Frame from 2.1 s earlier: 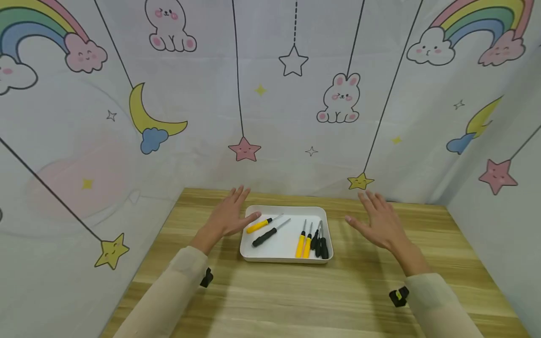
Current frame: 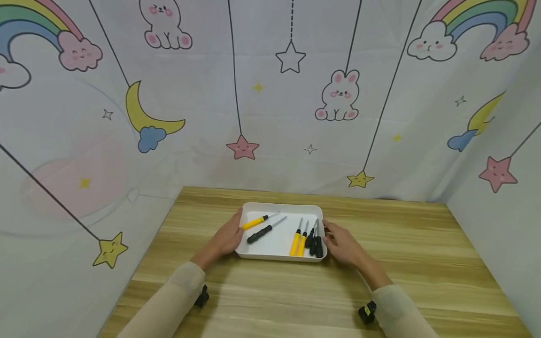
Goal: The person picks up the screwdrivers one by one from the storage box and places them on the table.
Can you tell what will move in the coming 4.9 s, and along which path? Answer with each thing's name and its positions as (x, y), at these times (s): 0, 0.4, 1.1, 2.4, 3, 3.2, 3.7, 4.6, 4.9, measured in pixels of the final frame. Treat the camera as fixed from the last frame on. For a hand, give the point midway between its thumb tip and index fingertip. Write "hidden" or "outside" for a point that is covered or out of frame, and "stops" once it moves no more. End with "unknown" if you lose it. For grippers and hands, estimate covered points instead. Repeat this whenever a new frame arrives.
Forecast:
left hand: (237, 215) (235, 214) (239, 212) (256, 216) (256, 217) unknown
right hand: (318, 227) (315, 228) (315, 228) (307, 237) (306, 241) (305, 242) (306, 246) stops

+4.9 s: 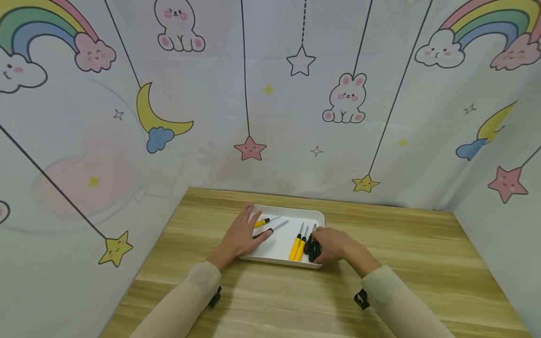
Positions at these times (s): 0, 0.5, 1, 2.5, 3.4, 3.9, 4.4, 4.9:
longer black-handled screwdriver: (318, 247) (317, 247) (317, 245) (319, 231) (320, 227) (324, 224) (328, 225) (334, 225)
right hand: (309, 251) (309, 252) (309, 251) (311, 234) (313, 231) (316, 229) (321, 229) (327, 229)

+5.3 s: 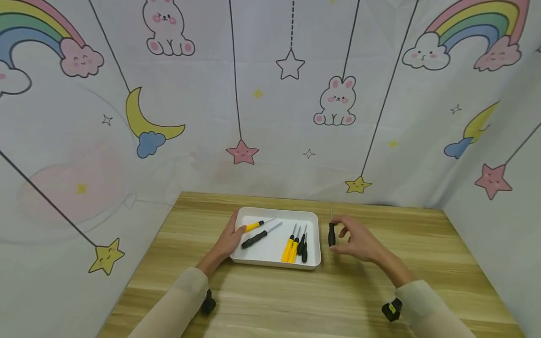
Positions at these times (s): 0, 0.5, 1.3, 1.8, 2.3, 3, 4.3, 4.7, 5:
longer black-handled screwdriver: (331, 230) (334, 230) (335, 240) (332, 244) stops
right hand: (324, 233) (327, 233) (329, 241) (326, 246) (324, 249) (326, 249) (323, 237) (318, 235) (315, 236)

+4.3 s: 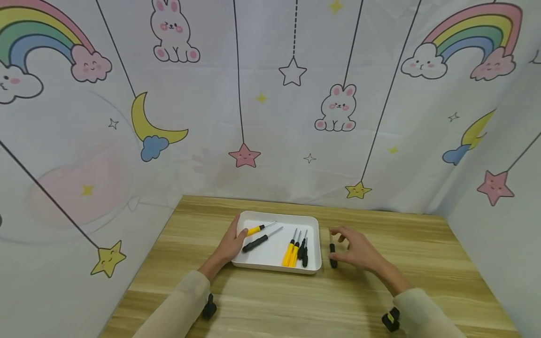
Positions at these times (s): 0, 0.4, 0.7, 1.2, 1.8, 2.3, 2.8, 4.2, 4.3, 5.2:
right hand: (323, 240) (319, 239) (316, 239) (308, 239) (303, 244) (301, 250) (300, 255) stops

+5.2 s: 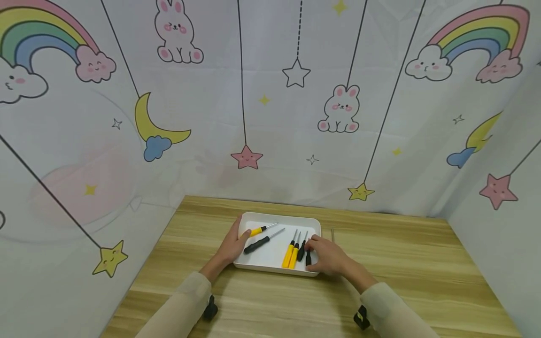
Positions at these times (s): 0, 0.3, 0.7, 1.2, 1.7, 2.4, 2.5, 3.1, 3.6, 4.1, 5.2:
short black-handled screwdriver: (309, 256) (308, 256) (310, 253) (312, 250) (314, 247) (317, 244) (318, 244) (326, 244) (331, 245) (337, 248) (341, 255)
right hand: (300, 258) (301, 257) (302, 254) (305, 251) (306, 248) (310, 245) (311, 245) (318, 244) (322, 246) (330, 248) (333, 254)

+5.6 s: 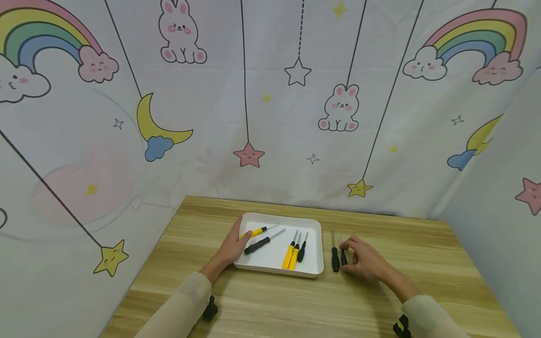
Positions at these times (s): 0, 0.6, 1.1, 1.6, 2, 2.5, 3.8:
right hand: (335, 255) (335, 259) (335, 259) (335, 256) (334, 252) (334, 247) (327, 243)

